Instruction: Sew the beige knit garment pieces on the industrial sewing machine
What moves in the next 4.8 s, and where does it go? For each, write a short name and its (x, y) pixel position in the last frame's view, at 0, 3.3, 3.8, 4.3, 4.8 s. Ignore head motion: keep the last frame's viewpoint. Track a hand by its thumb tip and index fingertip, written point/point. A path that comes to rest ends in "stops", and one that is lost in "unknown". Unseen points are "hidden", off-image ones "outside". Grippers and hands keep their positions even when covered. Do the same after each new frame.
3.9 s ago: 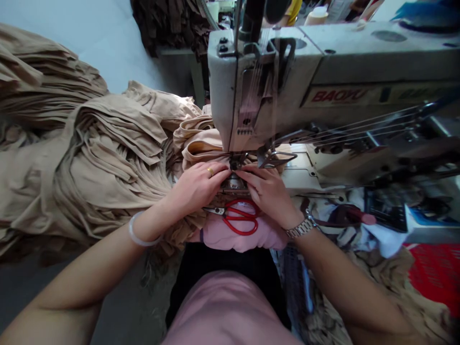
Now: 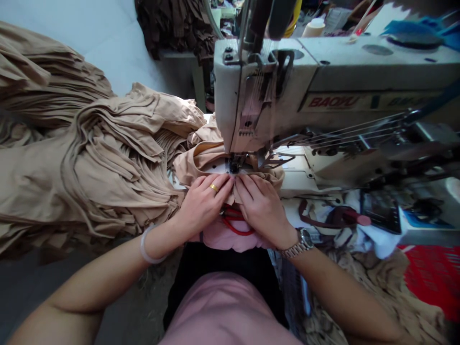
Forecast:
beige knit garment piece: (210, 160) (206, 143) hidden hidden hidden
beige knit garment piece: hidden hidden hidden (199, 150) (208, 157)
left hand: (225, 192)/(233, 179) (158, 136)/(153, 134) unknown
right hand: (240, 196)/(235, 180) (259, 157)/(264, 164) unknown

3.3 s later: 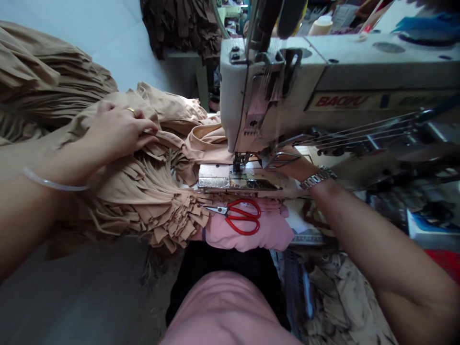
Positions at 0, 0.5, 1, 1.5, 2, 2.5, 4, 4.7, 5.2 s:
beige knit garment piece: hidden hidden (203, 149) (212, 156) (219, 138) (205, 146) (212, 157) (213, 155) (215, 155)

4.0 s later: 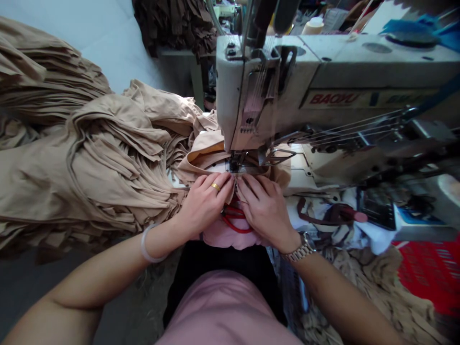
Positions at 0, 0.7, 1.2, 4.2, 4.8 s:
beige knit garment piece: hidden hidden hidden (219, 148) (204, 143)
left hand: (226, 192)/(234, 179) (223, 187)/(232, 172) (227, 191)/(233, 182) (200, 157)/(204, 161) (148, 141)/(142, 148)
right hand: (242, 199)/(237, 180) (238, 189)/(234, 173) (241, 192)/(234, 184) (295, 179)/(293, 173) (362, 177)/(339, 174)

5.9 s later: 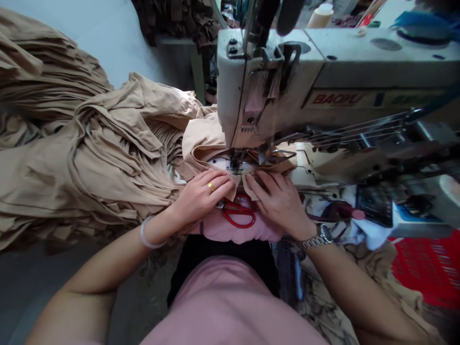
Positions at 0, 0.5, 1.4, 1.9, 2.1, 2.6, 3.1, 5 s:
beige knit garment piece: (207, 151) (206, 151) (206, 148) (205, 147) (206, 147) (205, 144) (206, 141) hidden
left hand: (226, 192)/(232, 186) (223, 189)/(234, 177) (224, 188)/(234, 174) (226, 183)/(234, 170) (226, 188)/(233, 180) (230, 178)/(233, 172) (220, 172)/(232, 169) (187, 146)/(191, 141)
right hand: (255, 194)/(248, 176) (250, 194)/(244, 177) (242, 191)/(235, 176) (239, 185)/(234, 169) (242, 188)/(233, 180) (239, 177)/(233, 170) (246, 177)/(233, 169) (278, 142)/(273, 144)

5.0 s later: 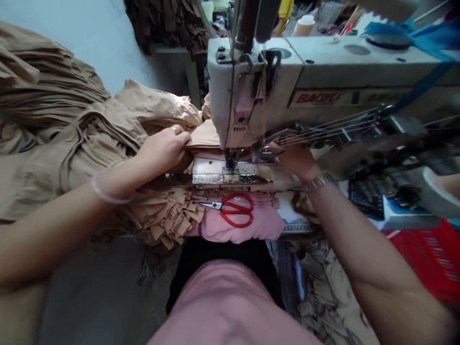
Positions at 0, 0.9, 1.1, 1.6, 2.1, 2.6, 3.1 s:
beige knit garment piece: (206, 139) (198, 146) (212, 158) (205, 156) stops
left hand: (183, 148)/(188, 143) (136, 117)/(142, 120) (223, 193)/(232, 178) (220, 188)/(230, 175) (225, 189)/(230, 178) (223, 188)/(230, 175) (223, 184)/(230, 174)
right hand: (271, 142)/(267, 144) (297, 178)/(282, 173) (245, 191)/(237, 175) (245, 190)/(238, 176) (238, 191)/(230, 178) (236, 189)/(232, 174) (237, 184)/(230, 170)

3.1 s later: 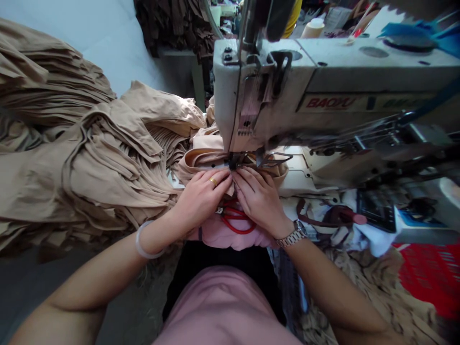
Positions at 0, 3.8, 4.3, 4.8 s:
beige knit garment piece: hidden (177, 130) (195, 130) (190, 134)
left hand: (226, 188)/(233, 177) (110, 121)/(120, 116) (170, 112)/(167, 115) unknown

